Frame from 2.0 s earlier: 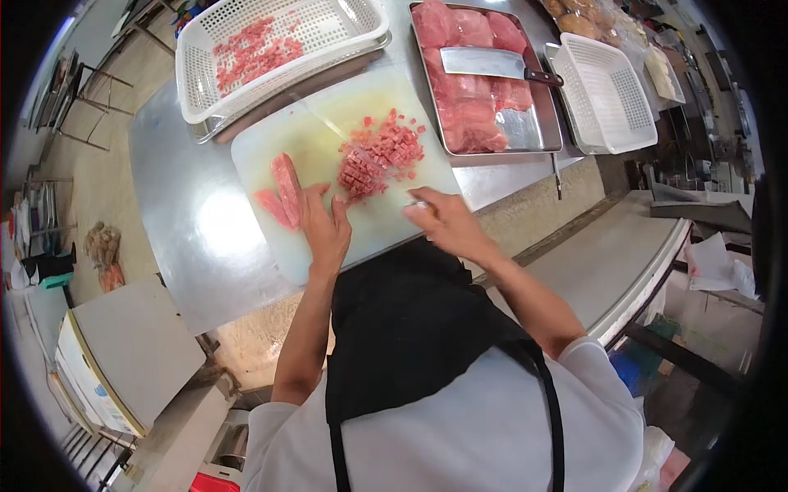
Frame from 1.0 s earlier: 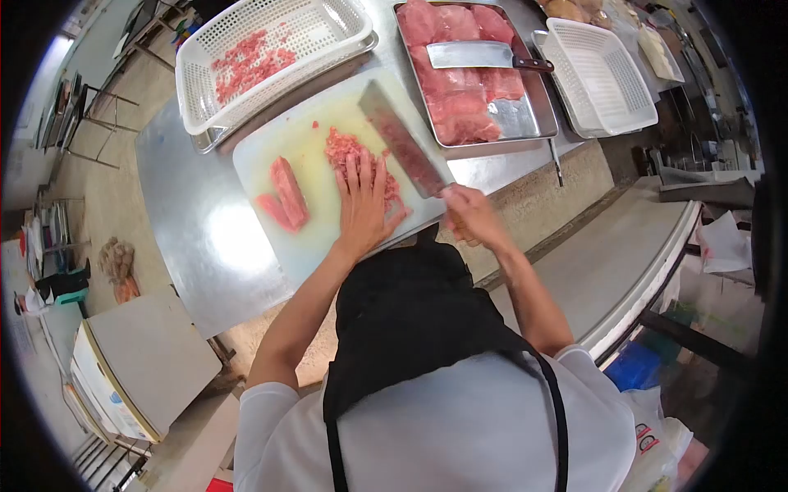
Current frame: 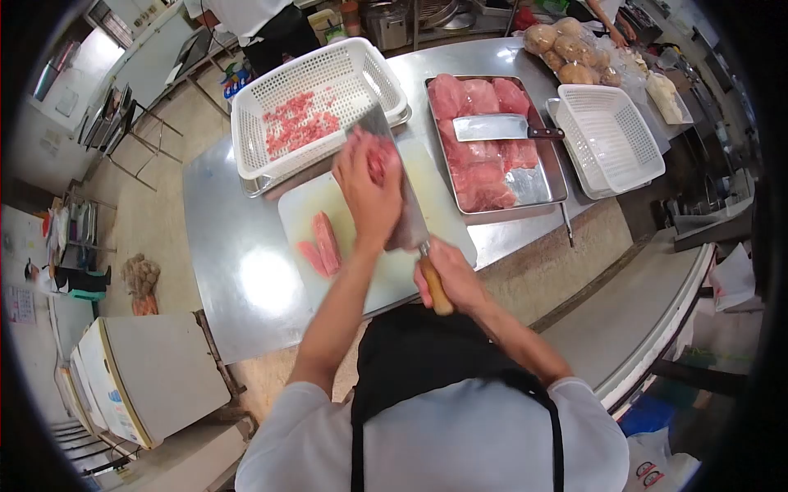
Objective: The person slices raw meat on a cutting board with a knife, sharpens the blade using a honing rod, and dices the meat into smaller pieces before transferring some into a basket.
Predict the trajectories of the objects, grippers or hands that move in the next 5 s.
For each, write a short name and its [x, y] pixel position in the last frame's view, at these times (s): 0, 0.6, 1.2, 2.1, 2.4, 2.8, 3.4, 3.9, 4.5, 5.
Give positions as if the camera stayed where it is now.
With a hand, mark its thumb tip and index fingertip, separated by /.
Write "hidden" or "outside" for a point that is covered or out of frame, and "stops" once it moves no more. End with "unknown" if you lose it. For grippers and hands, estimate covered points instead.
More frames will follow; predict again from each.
cleaver with light wooden handle: [401, 203] [467, 236] [394, 222] [414, 218] [411, 215] [410, 214] [407, 215] [393, 220] [367, 218] [363, 216]
raw meat slices: [321, 246] [321, 246] [321, 246] [343, 231] [340, 235] [337, 249] [358, 225] [381, 231] stops
left hand: [390, 156]/[369, 138] [381, 206]/[368, 186] [372, 188]/[347, 171] [326, 204]/[326, 208] [321, 216]/[318, 222] [325, 256]/[317, 238] [360, 222]/[353, 222] [372, 233]/[365, 228] [371, 237]/[370, 224] [370, 239]/[371, 231]
right hand: [426, 240]/[410, 256] [489, 288]/[482, 284] [419, 273]/[416, 272] [443, 256]/[445, 260] [440, 254]/[444, 260] [439, 254]/[445, 262] [435, 254]/[437, 258] [432, 259]/[438, 253] [401, 255]/[407, 246] [398, 250]/[406, 242]

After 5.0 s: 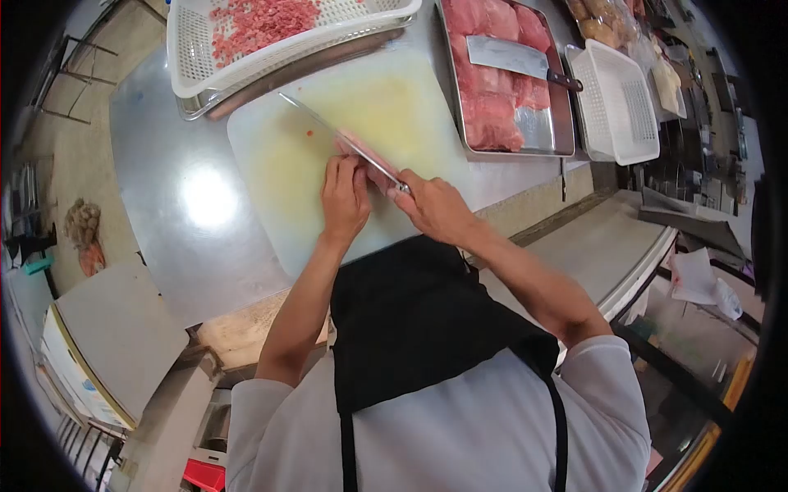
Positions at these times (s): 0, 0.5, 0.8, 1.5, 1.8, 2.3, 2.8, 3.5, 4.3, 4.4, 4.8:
cleaver with light wooden handle: [350, 145] [346, 147] [369, 167] [370, 171] [361, 158] [381, 135] [456, 119] [426, 139] [429, 132] [432, 131] [426, 158]
raw meat slices: [368, 164] [367, 159] [375, 164] [374, 166] [373, 164] [372, 159] [386, 122] [363, 151] [355, 162] stops
left hand: [356, 174]/[359, 164] [355, 173]/[359, 158] [356, 175]/[359, 162] [357, 175]/[359, 166] [358, 170]/[357, 167] [362, 162]/[344, 153] [405, 139]/[378, 98] [370, 169]/[352, 139] [364, 110]/[368, 101] [353, 113]/[351, 106] [342, 137]/[337, 134]
right hand: [396, 194]/[406, 183] [392, 205]/[401, 190] [409, 220]/[420, 203] [417, 234]/[428, 220] [402, 213]/[411, 196] [423, 194]/[428, 199] [480, 179]/[479, 176] [455, 195]/[460, 198] [456, 188]/[451, 190] [457, 188]/[454, 195] [460, 214]/[451, 206]

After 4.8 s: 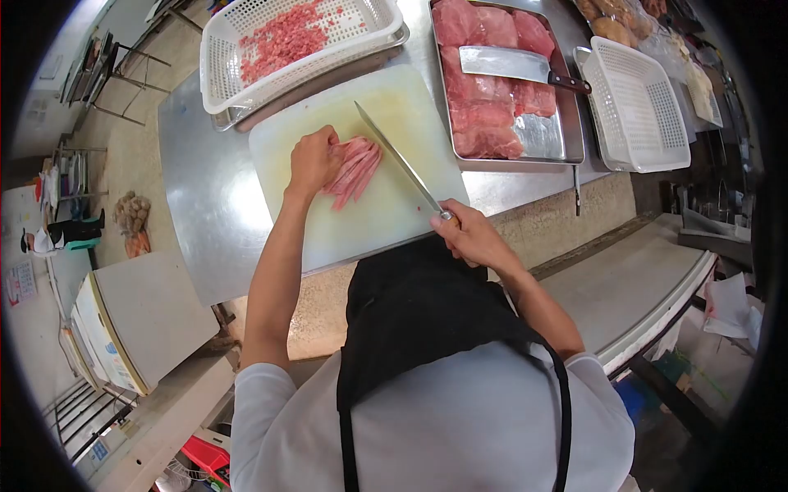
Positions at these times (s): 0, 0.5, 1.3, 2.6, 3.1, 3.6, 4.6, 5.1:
cleaver with light wooden handle: [404, 164] [392, 162] [392, 165] [367, 133] [394, 130] [398, 142] [413, 116] [429, 128]
left hand: [336, 147]/[332, 145] [339, 174]/[337, 167] [356, 182]/[338, 153] [356, 169]/[352, 157] [343, 107]/[336, 103] [360, 130]/[360, 123] [386, 121]/[368, 104] [388, 87]/[378, 74]
right hand: [432, 217]/[435, 211] [428, 217]/[428, 209] [428, 216]/[434, 214] [394, 172]/[407, 192] [423, 178]/[425, 197] [435, 187]/[440, 198] [440, 172]/[440, 171] [449, 180]/[445, 200]

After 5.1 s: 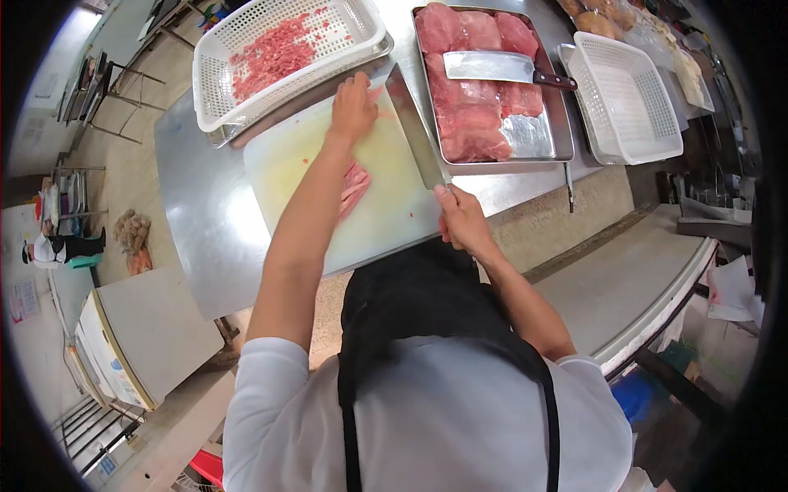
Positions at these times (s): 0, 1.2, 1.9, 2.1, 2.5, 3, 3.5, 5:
cleaver with light wooden handle: [416, 135] [348, 165] [365, 162] [360, 166] [339, 157] [331, 156] [329, 154] [326, 173]
raw meat slices: [352, 187] [336, 185] [337, 183] [342, 177] [340, 175] [340, 173] [340, 177] [333, 176]
left hand: [375, 97]/[365, 85] [334, 176]/[305, 158] [345, 186]/[336, 171] [351, 173]/[338, 161] [356, 176]/[337, 163] [344, 179]/[336, 164] [341, 181]/[335, 169] [330, 185]/[327, 181]
right hand: [438, 185]/[436, 205] [402, 218]/[407, 200] [413, 208]/[420, 209] [406, 206]/[416, 204] [374, 193]/[389, 199] [365, 198]/[384, 206] [360, 198]/[379, 212] [363, 210]/[389, 225]

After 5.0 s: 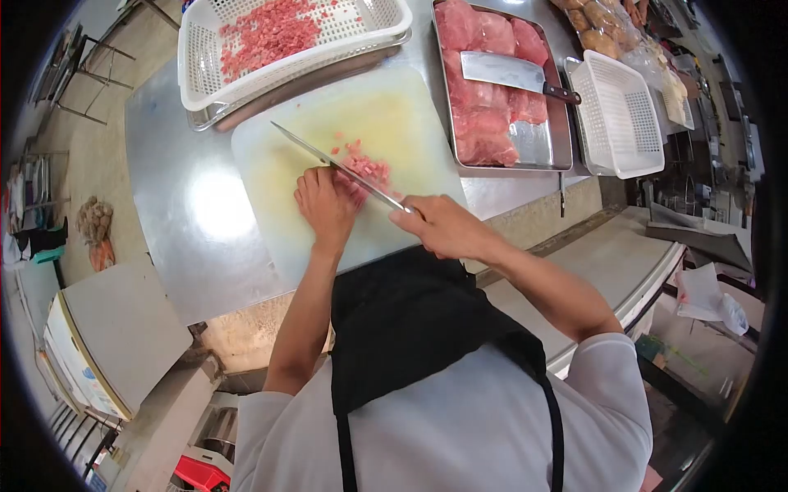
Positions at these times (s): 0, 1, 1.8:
cleaver with light wooden handle: [345, 170] [338, 182] [331, 194]
left hand: [337, 181]/[334, 176] [333, 186]/[328, 178] [317, 197]/[314, 186]
right hand: [390, 215]/[410, 230] [378, 227]/[393, 238] [379, 247]/[395, 246]

